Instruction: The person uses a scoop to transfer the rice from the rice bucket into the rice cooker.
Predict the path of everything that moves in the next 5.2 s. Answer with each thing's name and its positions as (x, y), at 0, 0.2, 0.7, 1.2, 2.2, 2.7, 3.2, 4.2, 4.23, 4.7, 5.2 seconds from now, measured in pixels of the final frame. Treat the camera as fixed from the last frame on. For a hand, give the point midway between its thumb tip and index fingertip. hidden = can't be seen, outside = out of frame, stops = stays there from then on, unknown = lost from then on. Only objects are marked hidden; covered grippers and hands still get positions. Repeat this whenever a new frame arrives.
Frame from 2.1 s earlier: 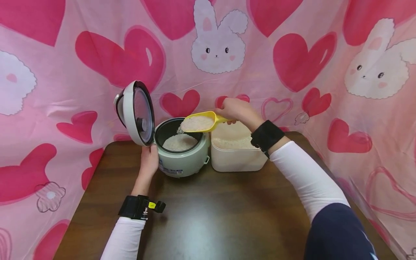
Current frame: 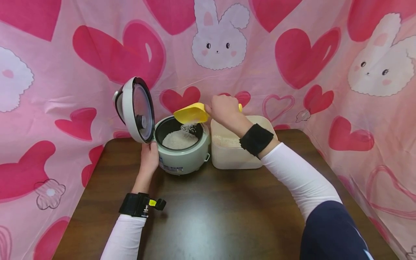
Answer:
yellow plastic scoop: (198, 113) (198, 113) (205, 116) (235, 120) (264, 138) (259, 141) (253, 143) (242, 145) (242, 145) (242, 142) (240, 137)
right hand: (212, 108) (213, 109) (221, 114) (254, 118) (272, 130) (264, 136) (259, 140) (249, 144) (249, 144) (249, 142) (254, 134)

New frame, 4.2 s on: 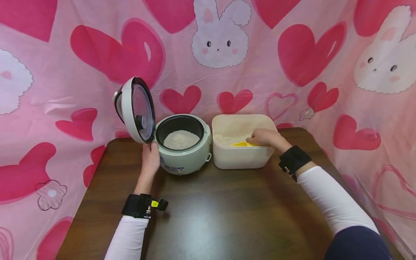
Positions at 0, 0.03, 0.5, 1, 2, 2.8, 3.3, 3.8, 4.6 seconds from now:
yellow plastic scoop: (244, 144) (244, 144) (244, 142) (242, 136) (248, 126) (221, 122) (205, 121) (199, 123) (196, 119)
right hand: (251, 144) (251, 144) (251, 141) (256, 134) (264, 128) (236, 124) (221, 122) (214, 122) (210, 120)

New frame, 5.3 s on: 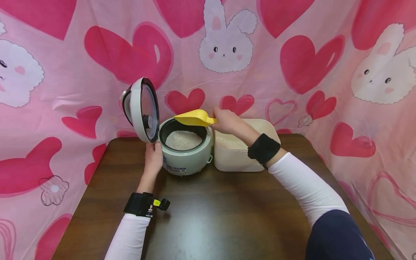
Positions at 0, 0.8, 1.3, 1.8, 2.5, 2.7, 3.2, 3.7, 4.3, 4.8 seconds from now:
yellow plastic scoop: (200, 118) (223, 121) (254, 129) (262, 136) (258, 141) (257, 141) (252, 142) (243, 142) (240, 143) (239, 140)
right hand: (212, 122) (238, 126) (270, 132) (273, 135) (264, 139) (265, 139) (260, 139) (253, 139) (249, 141) (252, 139)

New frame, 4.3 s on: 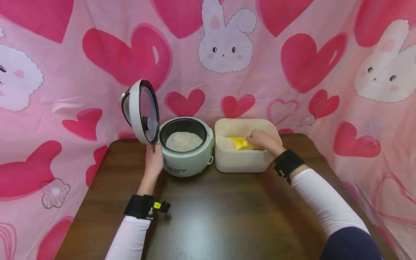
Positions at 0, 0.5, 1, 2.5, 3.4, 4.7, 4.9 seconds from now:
yellow plastic scoop: (240, 144) (240, 141) (245, 134) (233, 122) (202, 126) (198, 120) (198, 118)
right hand: (250, 142) (253, 140) (262, 136) (247, 125) (216, 129) (210, 125) (209, 124)

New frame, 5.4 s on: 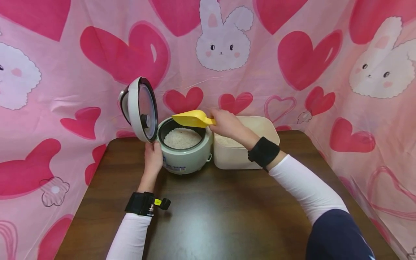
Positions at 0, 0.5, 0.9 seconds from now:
yellow plastic scoop: (198, 118) (212, 123) (229, 123)
right hand: (210, 124) (226, 126) (244, 129)

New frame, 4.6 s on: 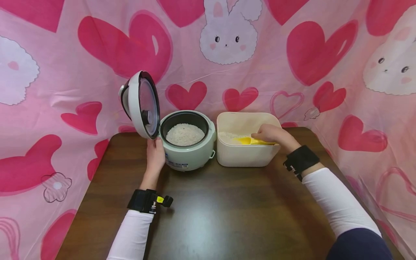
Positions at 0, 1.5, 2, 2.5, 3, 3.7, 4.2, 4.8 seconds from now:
yellow plastic scoop: (248, 141) (253, 125) (229, 120) (209, 120) (201, 123) (198, 117) stops
right hand: (258, 140) (269, 127) (242, 121) (225, 122) (214, 125) (212, 120) (211, 119) (214, 121)

